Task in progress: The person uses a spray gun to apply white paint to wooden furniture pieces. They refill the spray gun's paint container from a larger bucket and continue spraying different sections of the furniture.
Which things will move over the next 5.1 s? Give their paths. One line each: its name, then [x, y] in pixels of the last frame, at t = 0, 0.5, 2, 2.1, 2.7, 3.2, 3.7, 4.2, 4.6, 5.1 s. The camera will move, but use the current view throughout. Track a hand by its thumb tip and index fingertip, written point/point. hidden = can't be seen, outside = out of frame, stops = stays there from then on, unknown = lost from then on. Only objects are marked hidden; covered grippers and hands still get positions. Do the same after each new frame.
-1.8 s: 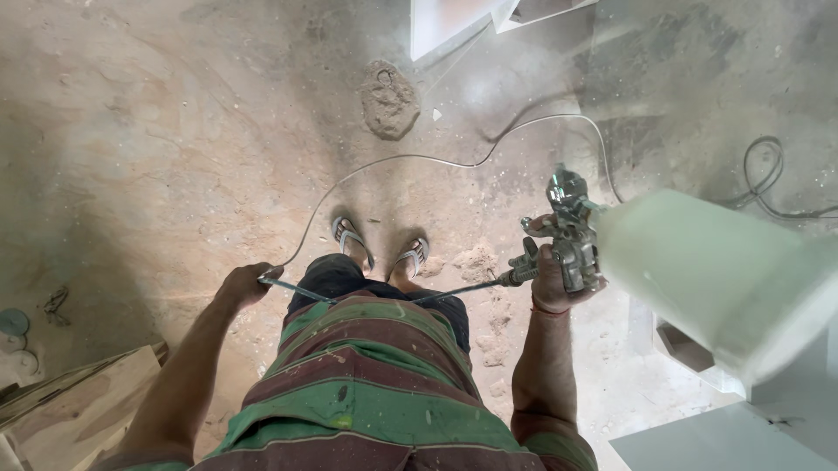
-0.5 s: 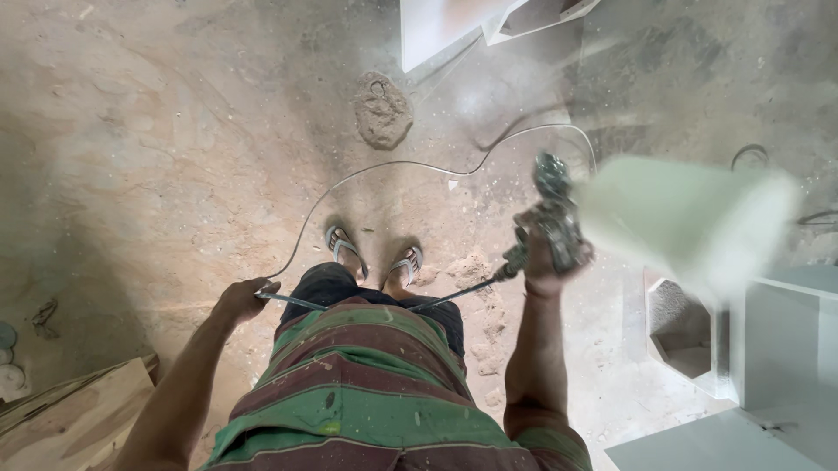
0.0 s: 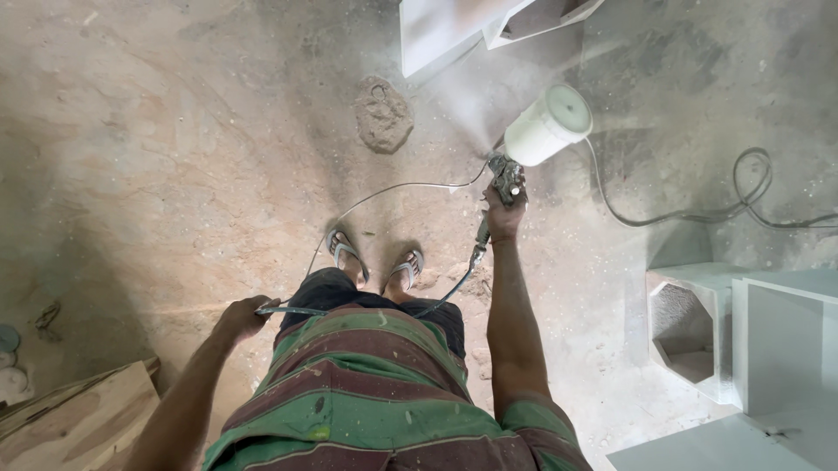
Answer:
spray gun with white paint cup: [521, 150] [639, 233] [568, 153] [552, 149] [628, 190] [573, 153] [581, 151] [627, 200] [557, 134] [672, 236]
long thin air hose: [293, 310] [301, 302] [298, 305] [297, 309] [305, 291] [302, 292] [306, 268] [306, 268] [309, 282] [308, 266]
left hand: [283, 302]/[279, 304] [293, 281]/[286, 286] [291, 292]/[286, 291] [288, 298]/[287, 297] [303, 274]/[292, 281] [301, 278]/[291, 282] [304, 251]/[297, 257] [310, 250]/[300, 255] [308, 269]/[299, 275] [312, 248]/[300, 255]
right hand: [484, 173]/[498, 161] [581, 236]/[577, 208] [523, 178]/[533, 167] [514, 170]/[523, 162] [567, 209]/[573, 195] [529, 180]/[539, 169] [534, 181]/[544, 171] [572, 217]/[581, 201] [518, 153]/[534, 139] [593, 208]/[597, 194]

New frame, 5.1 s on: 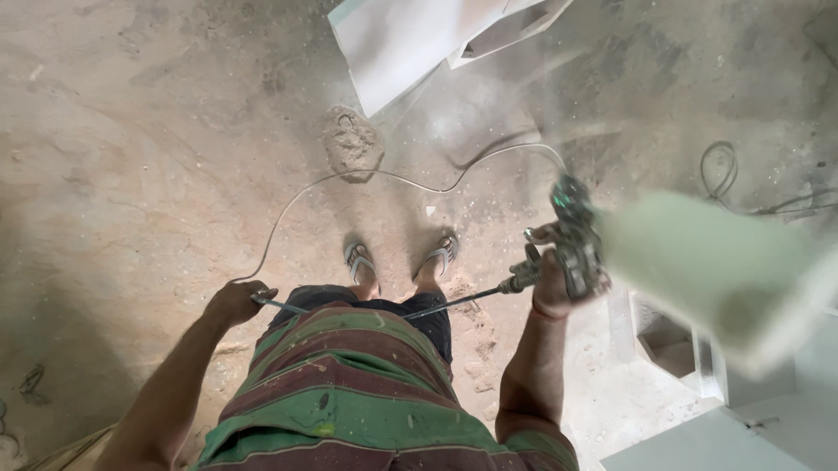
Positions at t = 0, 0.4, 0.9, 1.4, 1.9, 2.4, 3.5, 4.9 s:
spray gun with white paint cup: [626, 255] [533, 160] [546, 156] [585, 185] [522, 138] [647, 249] [638, 217] [684, 272]
long thin air hose: [281, 305] [278, 317] [281, 313] [283, 312] [285, 321] [288, 308] [292, 305] [316, 299]
left hand: [283, 287]/[273, 294] [277, 299]/[268, 308] [280, 299]/[273, 304] [284, 295]/[274, 302] [283, 310]/[276, 312] [290, 292]/[280, 297] [294, 291]/[283, 296] [319, 288]/[312, 290]
right hand: [551, 232]/[552, 219] [493, 185]/[502, 175] [507, 186]/[512, 176] [535, 206]/[545, 191] [489, 160]/[501, 147] [568, 230]/[578, 217] [583, 243]/[581, 218] [670, 272]/[652, 233]

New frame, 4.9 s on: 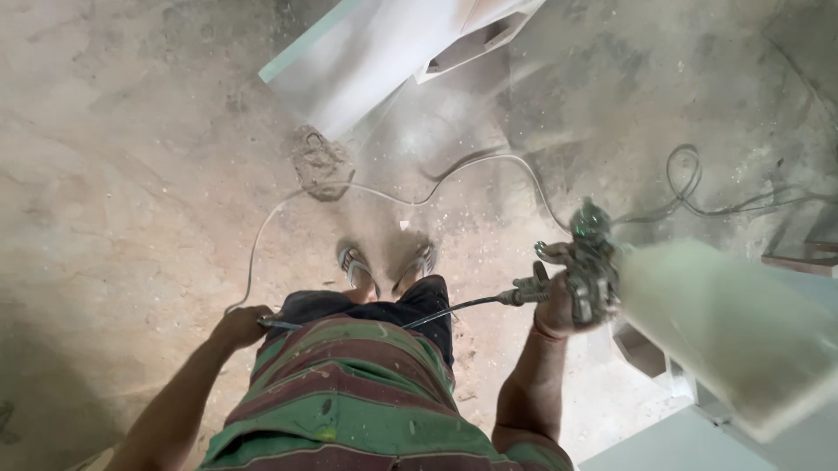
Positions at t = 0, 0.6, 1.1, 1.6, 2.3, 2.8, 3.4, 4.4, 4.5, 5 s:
spray gun with white paint cup: [642, 290] [519, 154] [650, 266] [521, 148] [657, 274] [528, 141] [640, 226] [501, 131] [509, 139] [677, 268]
long thin air hose: [285, 324] [284, 331] [282, 316] [281, 328] [281, 315] [284, 327] [280, 306] [272, 326] [269, 320] [305, 285]
left hand: [287, 313]/[281, 315] [283, 318]/[276, 325] [286, 301]/[274, 307] [281, 314]/[272, 322] [285, 302]/[273, 309] [281, 313]/[273, 321] [283, 293]/[272, 297] [272, 313]/[265, 318] [266, 308]/[263, 311] [307, 271]/[298, 276]
right hand: [629, 290]/[610, 252] [487, 180]/[502, 163] [570, 245]/[590, 233] [488, 173]/[499, 161] [601, 230]/[628, 232] [495, 163]/[509, 150] [570, 219]/[574, 212] [471, 150]/[484, 143] [474, 162]/[488, 152] [644, 280]/[646, 235]

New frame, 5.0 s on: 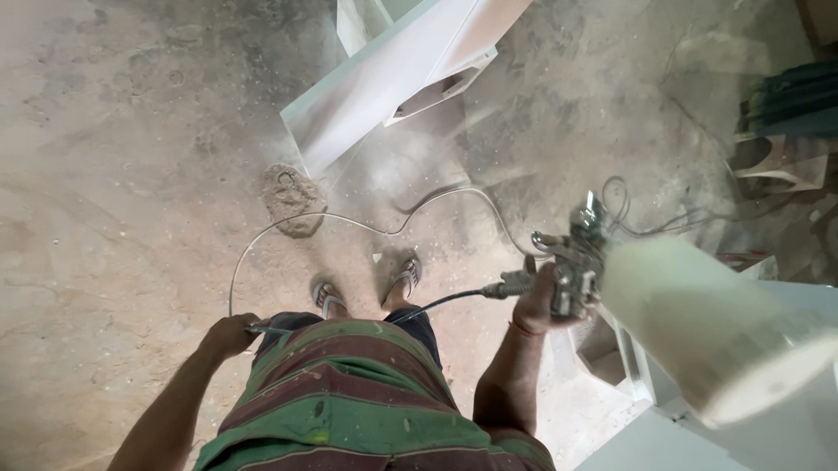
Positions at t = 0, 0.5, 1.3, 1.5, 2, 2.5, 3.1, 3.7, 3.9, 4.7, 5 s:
spray gun with white paint cup: [626, 283] [629, 207] [653, 134] [586, 148] [512, 143] [695, 130] [549, 117] [642, 109] [729, 109] [538, 117] [667, 96]
long thin air hose: [275, 330] [296, 314] [363, 326] [354, 337] [364, 368] [385, 329] [391, 358] [390, 337] [397, 327] [383, 350] [447, 300]
left hand: [277, 315]/[267, 321] [298, 314]/[289, 325] [360, 322]/[349, 329] [346, 335]/[337, 340] [355, 375]/[349, 382] [376, 332]/[370, 339] [384, 358]/[373, 370] [384, 337]/[376, 348] [390, 323]/[382, 339] [446, 330]/[444, 324] [434, 319]/[432, 312]
right hand: [601, 296]/[598, 256] [573, 236]/[585, 217] [641, 188]/[622, 151] [547, 184]/[563, 168] [492, 170]/[497, 158] [684, 171]/[646, 128] [525, 153]/[536, 138] [643, 147]/[621, 122] [725, 150]/[702, 98] [515, 146]/[521, 133] [650, 133]/[634, 102]

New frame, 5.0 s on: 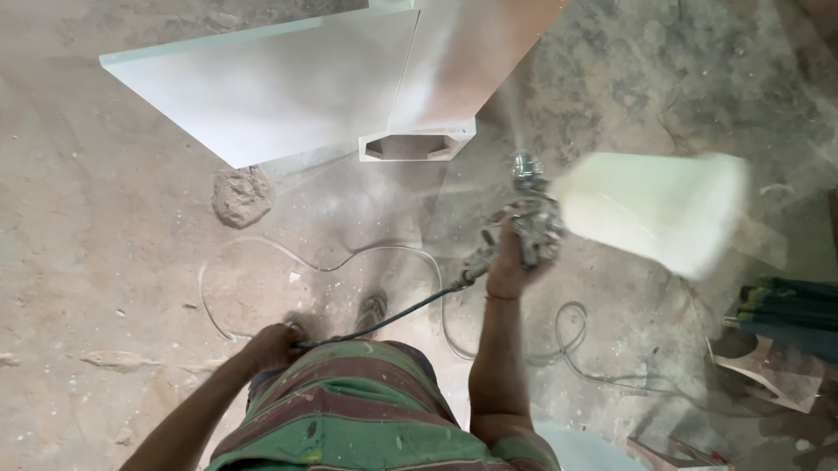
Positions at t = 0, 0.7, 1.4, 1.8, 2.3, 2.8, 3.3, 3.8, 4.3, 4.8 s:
spray gun with white paint cup: [576, 209] [491, 195] [607, 249] [614, 235] [491, 195] [665, 260] [547, 259] [685, 357] outside outside
long thin air hose: [334, 340] [243, 338] [356, 335] [353, 323] [279, 313] [378, 316] [267, 292] [376, 274] [552, 257] [687, 287]
left hand: [309, 353]/[313, 346] [312, 364]/[318, 362] [325, 347]/[324, 348] [334, 332]/[331, 331] [343, 353]/[347, 351] [356, 324]/[352, 321] [323, 343]/[328, 336] [386, 271]/[374, 274] [572, 248]/[559, 246] [720, 294]/[715, 284]
right hand: [548, 240]/[547, 205] [459, 220]/[469, 211] [579, 293]/[571, 238] [584, 269]/[579, 228] [463, 217]/[470, 211] [642, 289]/[635, 241] [506, 286]/[519, 281] [626, 344]/[643, 347] [724, 445]/[749, 462] [789, 470]/outside

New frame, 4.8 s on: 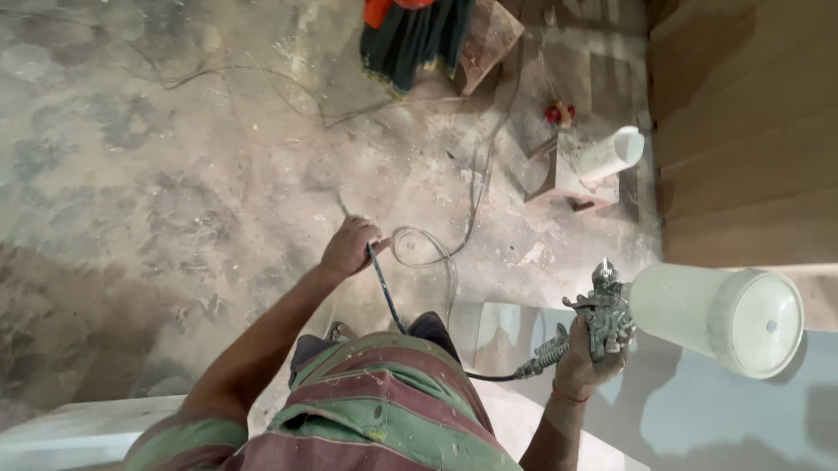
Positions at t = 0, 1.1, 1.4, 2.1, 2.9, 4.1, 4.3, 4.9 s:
spray gun with white paint cup: [648, 307] [781, 95] [784, 58] [807, 84] [819, 99] [648, 42] [630, 37] [614, 18]
long thin air hose: [381, 277] [482, 70] [536, 74] [571, 109] [509, 102] outside stops
left hand: [392, 241]/[381, 236] [454, 72]/[447, 69] [497, 96]/[489, 102] [521, 137]/[507, 148] [491, 125]/[470, 133] [647, 50]/[650, 9] [642, 39]/[642, 3] [601, 46]/[619, 23]
right hand: [579, 319]/[605, 301] [788, 86]/[803, 95] [810, 50]/[810, 54] [785, 77]/[818, 90] [812, 87]/[836, 99] [608, 69]/[619, 66] [571, 61]/[585, 62] [631, 17]/outside

